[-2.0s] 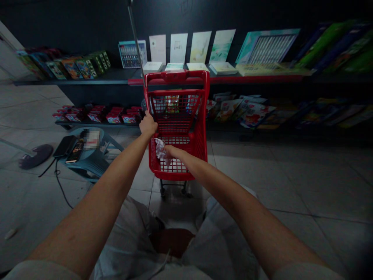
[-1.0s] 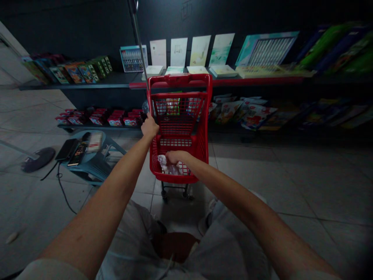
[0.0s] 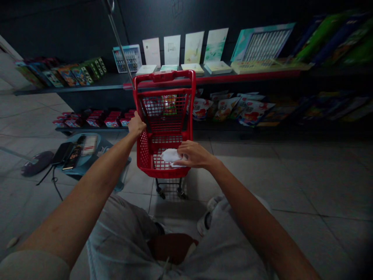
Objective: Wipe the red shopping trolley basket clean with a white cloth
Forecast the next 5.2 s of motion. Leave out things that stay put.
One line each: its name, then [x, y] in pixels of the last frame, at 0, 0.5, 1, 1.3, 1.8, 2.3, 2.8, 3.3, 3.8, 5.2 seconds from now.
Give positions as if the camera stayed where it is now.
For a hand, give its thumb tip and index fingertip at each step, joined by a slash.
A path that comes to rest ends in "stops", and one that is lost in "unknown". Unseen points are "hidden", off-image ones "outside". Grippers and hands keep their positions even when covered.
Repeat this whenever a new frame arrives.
red shopping trolley: [166, 129] [168, 131] [168, 132] [170, 134] [174, 133] [176, 128] [174, 127] [177, 127] [187, 125] [194, 126]
white cloth: [171, 157] [174, 156] [177, 159] [181, 159] [177, 161] [165, 156] [168, 157] [173, 140] [185, 129] [231, 109]
left hand: [142, 124]/[136, 114] [143, 121]/[141, 113] [152, 136]/[147, 124] [164, 166]/[163, 169] [158, 164]/[150, 169] [148, 153]/[147, 155] [158, 156]/[153, 161] [149, 156]/[145, 159] [147, 145]/[148, 148] [169, 139]/[163, 146]
right hand: [173, 163]/[182, 160] [179, 158]/[175, 152] [178, 156]/[181, 157] [184, 156]/[186, 158] [180, 157]/[183, 158] [167, 159]/[168, 155] [169, 161]/[168, 156] [177, 142]/[176, 137] [192, 131]/[191, 129] [233, 119]/[234, 106]

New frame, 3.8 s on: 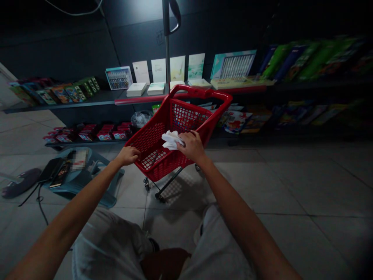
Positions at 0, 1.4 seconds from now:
white cloth: [172, 140] [209, 122]
left hand: [138, 157]/[139, 160] [158, 151]/[154, 157]
right hand: [178, 142]/[177, 140] [212, 130]/[212, 119]

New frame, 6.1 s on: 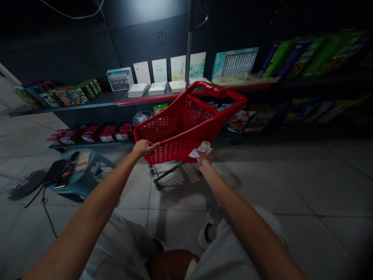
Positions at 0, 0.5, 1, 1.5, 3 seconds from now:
red shopping trolley: [182, 133] [178, 131] [177, 131] [176, 134] [170, 135]
white cloth: [201, 150] [203, 144] [205, 138] [219, 123] [193, 129]
left hand: [158, 143]/[150, 153] [153, 146]/[153, 142] [182, 132]/[177, 136] [174, 133]/[169, 139] [158, 132]/[156, 137]

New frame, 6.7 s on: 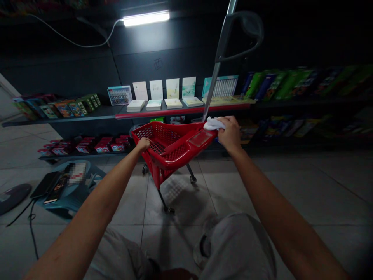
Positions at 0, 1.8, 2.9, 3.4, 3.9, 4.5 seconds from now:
white cloth: [214, 124] hidden hidden [238, 137] [210, 132] [202, 134]
left hand: [150, 144]/[153, 144] [153, 145]/[153, 146] [150, 145]/[154, 144] [149, 144]/[153, 144] [163, 131]/[158, 132] [187, 149]/[177, 142]

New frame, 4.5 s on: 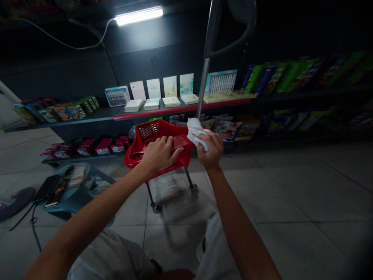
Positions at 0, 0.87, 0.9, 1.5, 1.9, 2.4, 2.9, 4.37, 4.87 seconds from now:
red shopping trolley: [162, 148] [147, 150] [147, 150] [146, 150] [151, 152] [157, 148] [164, 147] [154, 152] [155, 152]
white cloth: [197, 133] [182, 134] [184, 134] [172, 131] [152, 132] [145, 132] [151, 149] [175, 152] [199, 143]
left hand: [182, 149]/[172, 142] [129, 152]/[132, 146] [128, 152]/[131, 146] [143, 150]/[138, 159] [135, 153]/[133, 160] [132, 147]/[133, 155] [127, 142]/[129, 151] [117, 136]/[109, 129] [120, 134]/[106, 132]
right hand: [200, 143]/[196, 139] [191, 142]/[191, 137] [193, 142]/[193, 136] [178, 137]/[178, 129] [161, 136]/[163, 123] [151, 137]/[154, 123] [158, 153]/[154, 145] [181, 154]/[176, 146] [202, 148]/[205, 144]

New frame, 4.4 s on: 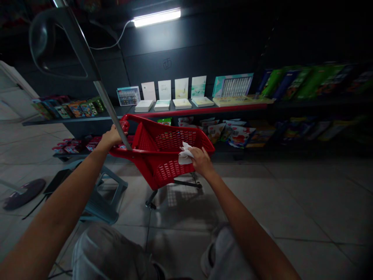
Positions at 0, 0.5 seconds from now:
white cloth: [186, 154] [212, 146]
right hand: [193, 157]/[187, 149] [214, 152]/[217, 148]

